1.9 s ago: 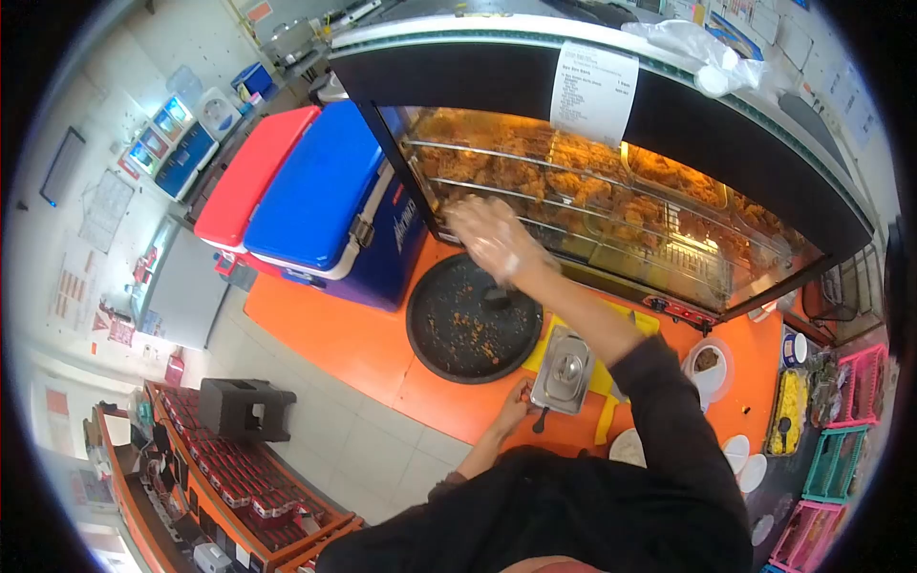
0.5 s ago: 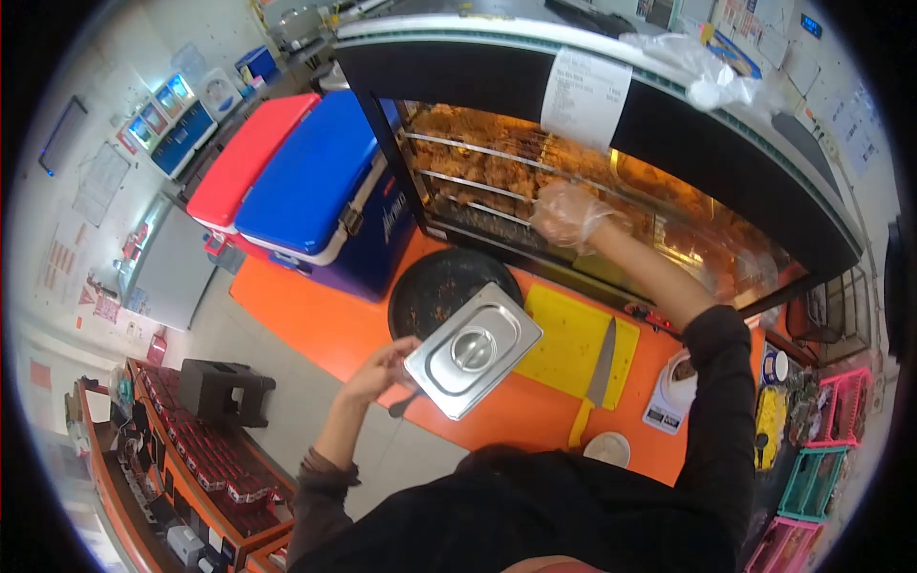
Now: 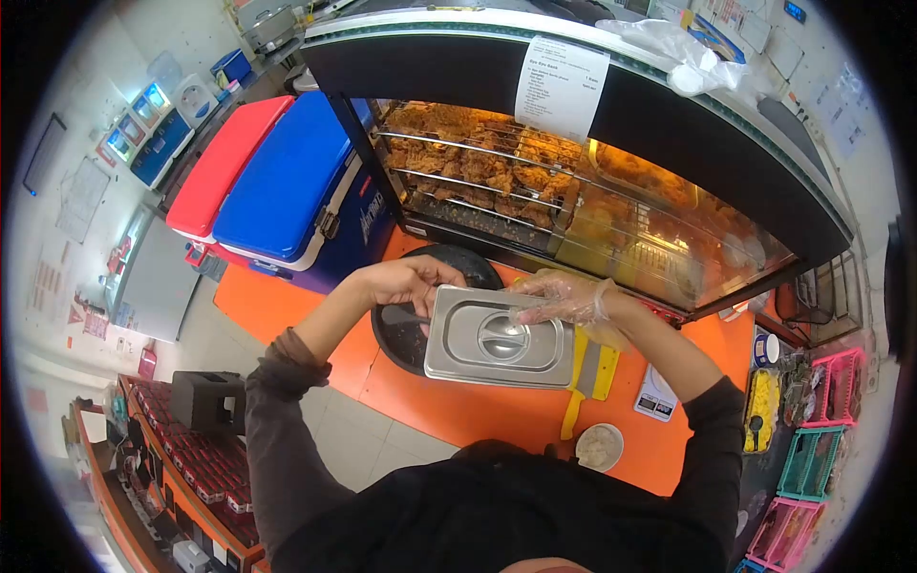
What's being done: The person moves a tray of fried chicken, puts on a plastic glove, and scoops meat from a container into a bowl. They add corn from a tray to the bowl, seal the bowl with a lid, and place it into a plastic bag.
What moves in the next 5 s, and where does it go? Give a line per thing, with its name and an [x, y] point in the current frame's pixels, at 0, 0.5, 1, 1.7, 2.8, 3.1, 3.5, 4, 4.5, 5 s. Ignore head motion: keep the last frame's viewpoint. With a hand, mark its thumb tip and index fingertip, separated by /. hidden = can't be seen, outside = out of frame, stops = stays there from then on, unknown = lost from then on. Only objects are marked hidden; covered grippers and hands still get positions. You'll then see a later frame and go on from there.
lidded stainless steel pan: [500, 338] [524, 205] [531, 163] hidden hidden hidden hidden hidden hidden hidden
white paper receipt: [560, 87] [560, 87] [560, 87] [560, 87] [546, 117] [525, 345] [512, 332] [362, 188] [468, 387] [551, 460]
white divided insert with meat: [676, 361] [676, 361] [676, 361] [676, 361] [676, 361] [681, 363] [673, 363] [666, 394] [597, 444] [592, 444]
left hand: [441, 309]/[464, 301] [440, 195]/[467, 180] [482, 158]/[490, 142] [496, 92]/[504, 92] [551, 148]/[524, 86] [525, 347]/[541, 334] [510, 312]/[528, 280] [422, 186]/[410, 176] [500, 385]/[512, 372] [586, 446]/[588, 434]
right hand: [519, 326]/[509, 314] [555, 210]/[565, 199] [555, 164]/[570, 159] [567, 120]/[569, 117] [525, 309]/[519, 290] [669, 360]/[668, 363] [671, 358]/[672, 363] [665, 403]/[666, 408] [598, 453]/[601, 454] [622, 451]/[625, 453]

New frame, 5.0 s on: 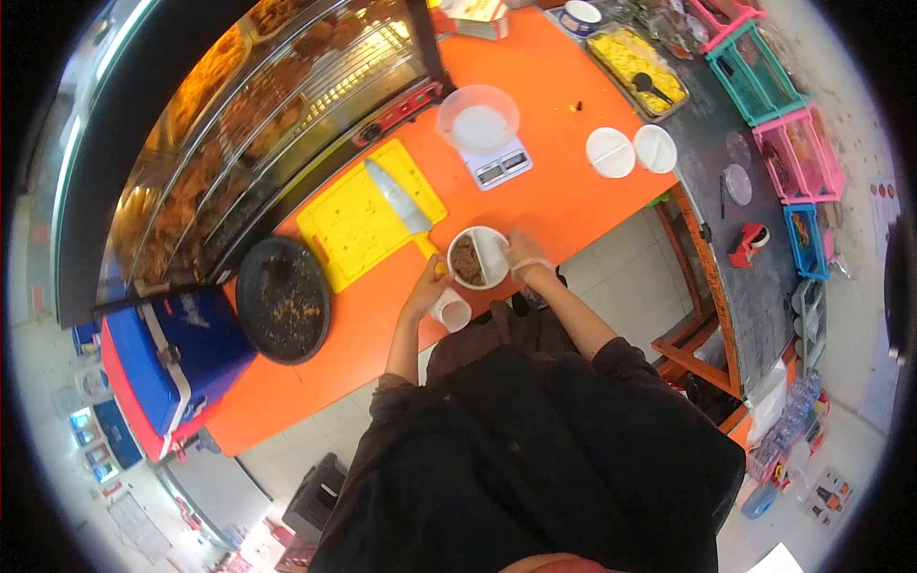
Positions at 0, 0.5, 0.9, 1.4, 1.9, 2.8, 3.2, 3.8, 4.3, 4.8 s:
white paper receipt: [451, 309] [574, 231] [608, 191] [607, 194] [612, 193] [605, 210] [608, 207] [603, 202] [609, 196] [584, 243]
white divided insert with meat: [479, 258] [563, 195] [572, 166] [567, 171] [570, 167] stops
paper bowl of rice: [479, 261] [562, 198] [571, 169] [566, 175] [570, 171] [577, 167] stops
black serving scoop: [648, 85] [648, 85] [641, 81] [636, 74] [639, 82] [586, 163] [589, 162] [651, 100] stops
small clear packet of greens: hidden hidden hidden hidden hidden hidden hidden hidden [677, 16] [603, 133]
left hand: [457, 273]/[452, 261] [555, 208]/[548, 201] [572, 177]/[557, 170] [576, 183]/[549, 175] [579, 183]/[552, 170] [580, 182]/[554, 169] [582, 186]/[557, 167] [570, 195]/[543, 188] [583, 219]/[565, 220] [570, 268]/[557, 268]
right hand: [506, 238]/[515, 234] [651, 101]/[650, 91] [655, 86]/[646, 61] [647, 84]/[647, 63] [644, 86]/[643, 73] [613, 169]/[596, 138] [611, 168]/[593, 138] [675, 72]/[673, 69] [665, 28]/[672, 19] [608, 125]/[597, 122]

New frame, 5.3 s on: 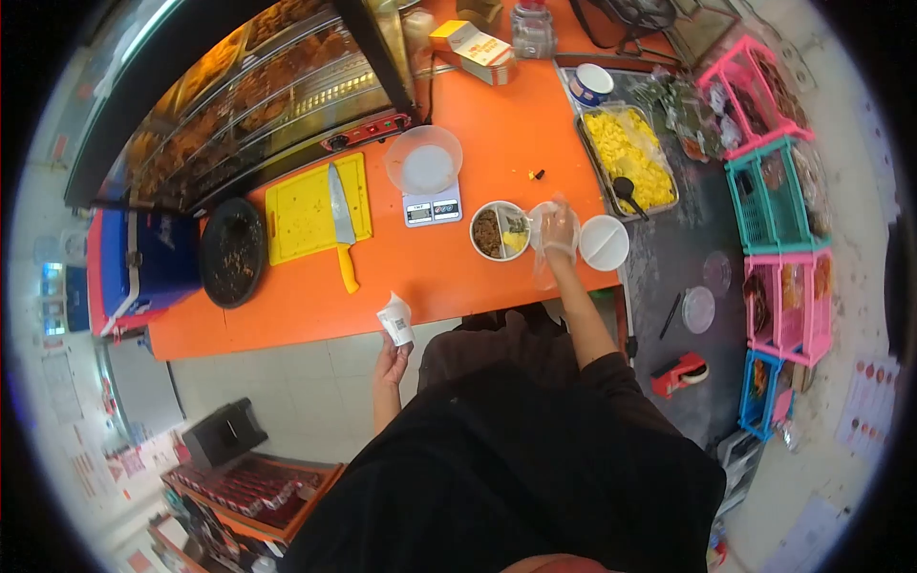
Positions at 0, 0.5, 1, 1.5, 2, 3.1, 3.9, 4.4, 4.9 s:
white paper receipt: [396, 319] [393, 302] [552, 354] [679, 435] stops
white divided insert with meat: [500, 231] [498, 231] [647, 381] [684, 481] [699, 437] stops
paper bowl of rice: [500, 233] [497, 233] [645, 382] [683, 482] [698, 438] stops
clear plastic bag of brown topping: hidden hidden [786, 431] [786, 431] [786, 431] [740, 510] [676, 499] stops
left hand: [389, 337]/[393, 329] [374, 310]/[391, 311] [566, 366]/[573, 336] [670, 440]/[691, 438] [681, 428]/[706, 409] [759, 520]/[760, 513] [692, 513]/[693, 509] [690, 512]/[691, 506] [686, 515]/[686, 512]
right hand: [537, 219]/[540, 211] [526, 237]/[525, 229] [653, 402]/[653, 394] [676, 494]/[676, 489] [691, 452]/[690, 448] [736, 535]/[730, 528] [688, 514]/[684, 506] [693, 511]/[686, 506] [684, 510]/[681, 509]

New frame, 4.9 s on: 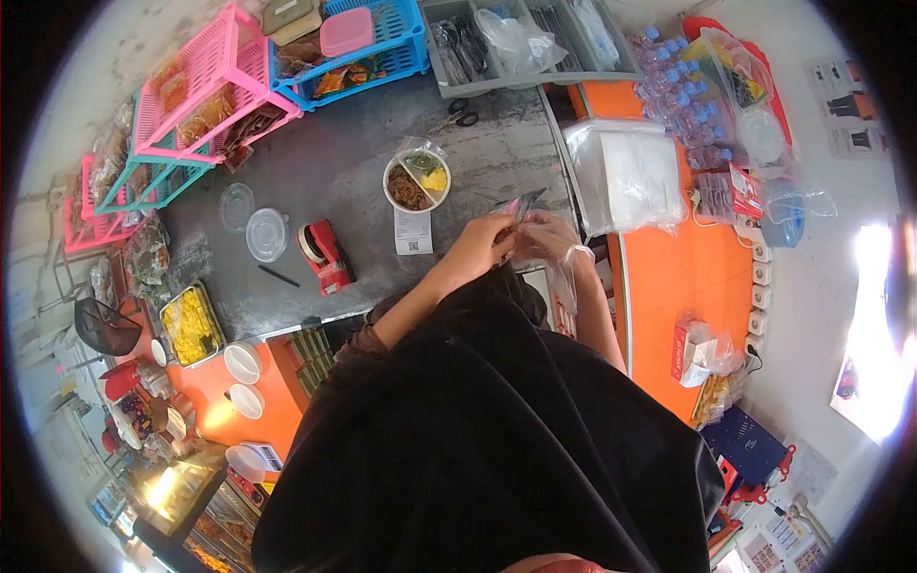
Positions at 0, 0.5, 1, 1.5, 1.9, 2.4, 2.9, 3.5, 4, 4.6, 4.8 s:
clear plastic bag of brown topping: [519, 215] [518, 221] [512, 226] [515, 234] [521, 238] [519, 245] [517, 235] [516, 223] [516, 223] hidden hidden
small black spoon: hidden hidden hidden hidden hidden [522, 248] [525, 241] [528, 231] [538, 224] hidden hidden
left hand: [516, 237]/[513, 232] [515, 237]/[509, 235] [517, 245]/[505, 245] [513, 247]/[510, 250] [518, 256]/[512, 255] [498, 247]/[486, 249] [478, 179]/[434, 127] [385, 88]/[367, 84] [386, 85]/[374, 71] [529, 297]/[554, 250] [522, 302]/[545, 256]
right hand: [518, 226]/[519, 226] [514, 235]/[519, 243] [513, 234]/[520, 248] [511, 244]/[525, 261] [527, 278]/[532, 266] [555, 253]/[568, 266] [514, 127]/[523, 101] [607, 189]/[596, 181] [552, 211]/[552, 209] [494, 252]/[506, 226] [519, 262]/[526, 228]

